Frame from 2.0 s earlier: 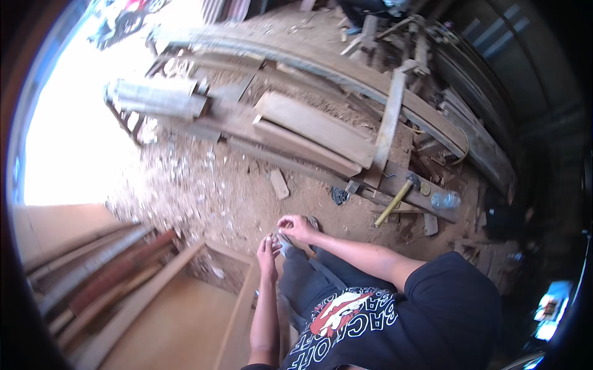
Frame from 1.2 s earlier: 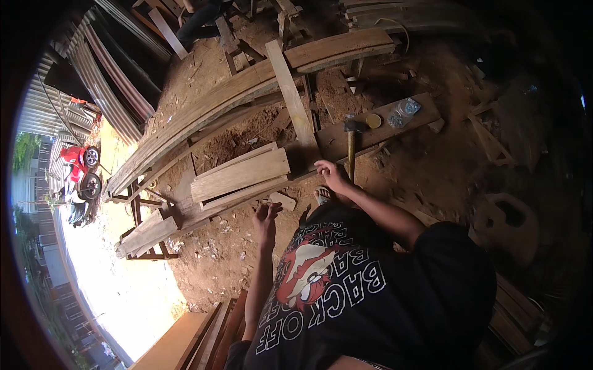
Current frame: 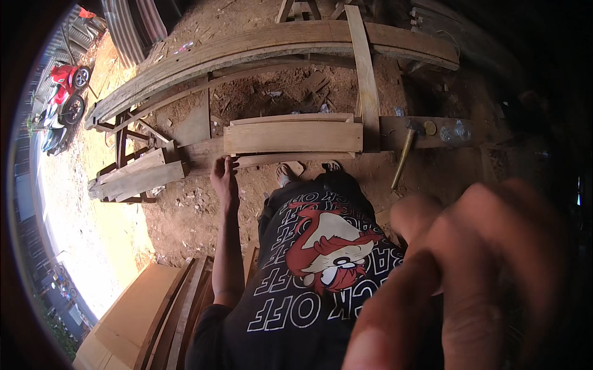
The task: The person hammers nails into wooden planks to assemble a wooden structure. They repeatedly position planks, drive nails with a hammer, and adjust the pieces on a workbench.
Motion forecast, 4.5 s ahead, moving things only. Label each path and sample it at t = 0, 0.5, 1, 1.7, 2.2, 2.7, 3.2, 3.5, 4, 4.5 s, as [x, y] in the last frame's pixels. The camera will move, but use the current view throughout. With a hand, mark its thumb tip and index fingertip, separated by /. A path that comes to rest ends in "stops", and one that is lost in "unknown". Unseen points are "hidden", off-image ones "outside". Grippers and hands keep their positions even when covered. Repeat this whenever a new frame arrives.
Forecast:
left hand: [228, 157]/[231, 157] [226, 131]/[228, 134] [225, 136]/[226, 139] [235, 142]/[234, 139] [256, 137]/[254, 133] [346, 140]/[348, 132] [340, 133]/[341, 129] [338, 133]/[339, 128] [338, 134]/[342, 127] [342, 136]/[344, 128]
right hand: [507, 293]/[487, 317] [355, 141]/[374, 133] [356, 136]/[373, 127] [381, 184]/[391, 183] [384, 200]/[394, 197] [378, 227]/[386, 224] [393, 191]/[395, 188] [388, 158]/[388, 156] [389, 155]/[387, 155] [381, 161]/[382, 161]

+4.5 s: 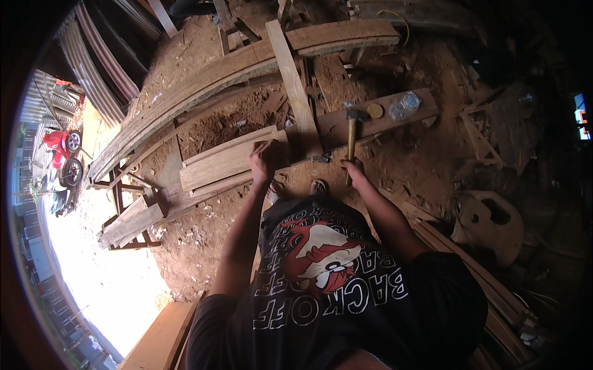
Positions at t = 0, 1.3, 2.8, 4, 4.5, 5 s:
hammer with yellow handle: [351, 141] [351, 139] [339, 150] [297, 167] stops
left hand: [275, 149]/[277, 141] [276, 150]/[276, 141] [278, 150]/[280, 140] [287, 152]/[290, 141] stops
right hand: [341, 160]/[343, 160] [342, 160]/[343, 158] [341, 179]/[343, 173] [316, 199]/[324, 192] [318, 194]/[324, 186] [319, 196]/[325, 191]

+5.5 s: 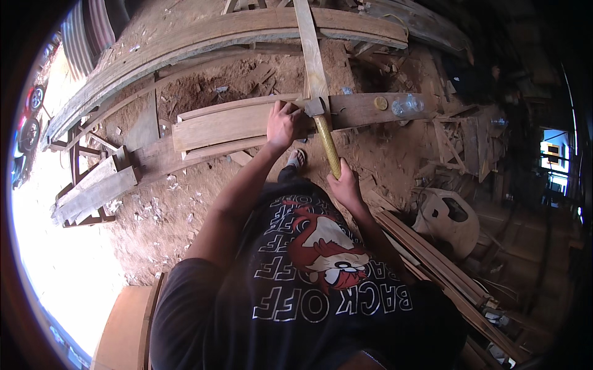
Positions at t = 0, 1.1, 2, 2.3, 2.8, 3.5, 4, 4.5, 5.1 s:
hammer with yellow handle: [324, 135] [339, 136] [331, 138] [332, 142] [329, 142] [329, 139] [330, 143] [329, 136] [341, 135]
left hand: [298, 120]/[304, 109] [293, 123]/[300, 110] [298, 125]/[300, 112] [297, 124]/[299, 113] [295, 123]/[300, 112] [298, 124]/[301, 109] [296, 130]/[291, 98] unknown

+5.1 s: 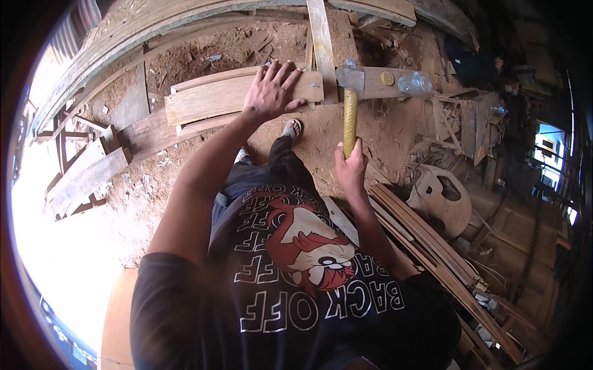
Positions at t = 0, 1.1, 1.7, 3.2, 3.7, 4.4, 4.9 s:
hammer with yellow handle: [350, 109] [327, 111] [349, 101] [361, 99] [365, 102] [369, 120] [371, 96]
wooden plank assembly: hidden [238, 97] [240, 95] [241, 93] [240, 93] [243, 94] [252, 91]
right hand: [337, 145]/[345, 143] [331, 146]/[340, 142] [345, 141]/[352, 136] [343, 141]/[350, 135] [344, 141]/[350, 136] [358, 153]/[361, 148] [365, 119]/[374, 114]

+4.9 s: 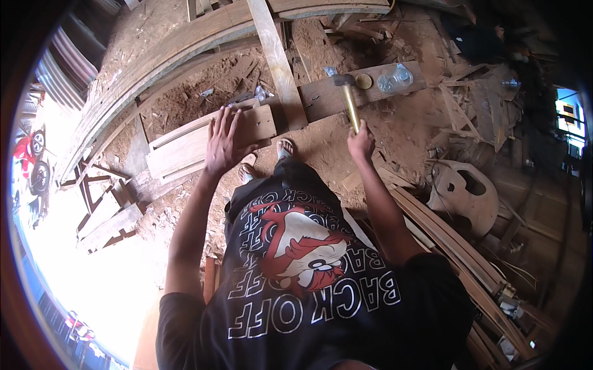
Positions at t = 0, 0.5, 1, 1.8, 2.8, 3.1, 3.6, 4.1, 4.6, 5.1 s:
wooden plank assembly: [211, 140] [212, 141] [211, 138] [214, 137] [207, 144] [207, 151] [206, 150] [209, 140] [210, 143] [196, 151]
left hand: [255, 144]/[240, 109] [261, 147]/[256, 123] [256, 145]/[251, 124] [307, 149]/[306, 143] [183, 154]/[191, 150] [178, 156]/[186, 153] [200, 154]/[208, 157] [207, 120]/[203, 115] [211, 120]/[215, 111] [176, 162]/[174, 159]
right hand: [352, 131]/[362, 123] [334, 122]/[336, 111] [304, 109]/[304, 107] [306, 135]/[308, 131] [247, 114]/[258, 104] [233, 134]/[246, 125] [215, 120]/[222, 117] [247, 129]/[240, 131] [237, 145]/[237, 148] [280, 109]/[295, 90]

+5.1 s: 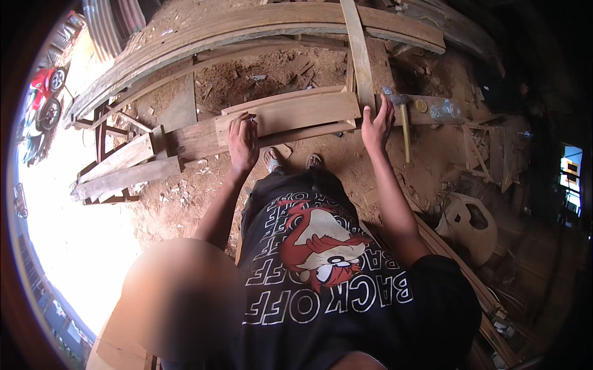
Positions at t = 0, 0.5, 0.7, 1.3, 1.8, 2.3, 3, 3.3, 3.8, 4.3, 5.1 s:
left hand: [253, 121]/[252, 117] [211, 109]/[211, 115] [219, 111]/[218, 118] [235, 109]/[233, 107] [342, 134]/[345, 127] [334, 109]/[332, 106] stops
right hand: [365, 106]/[380, 95] [306, 95]/[307, 88] [309, 95]/[308, 89] [373, 114]/[377, 108] [348, 128]/[348, 124] [375, 114]/[376, 105] [523, 112]/[527, 75] [526, 117]/[523, 78] [529, 115]/[519, 73] [539, 106]/[518, 51] [391, 155]/[398, 150]

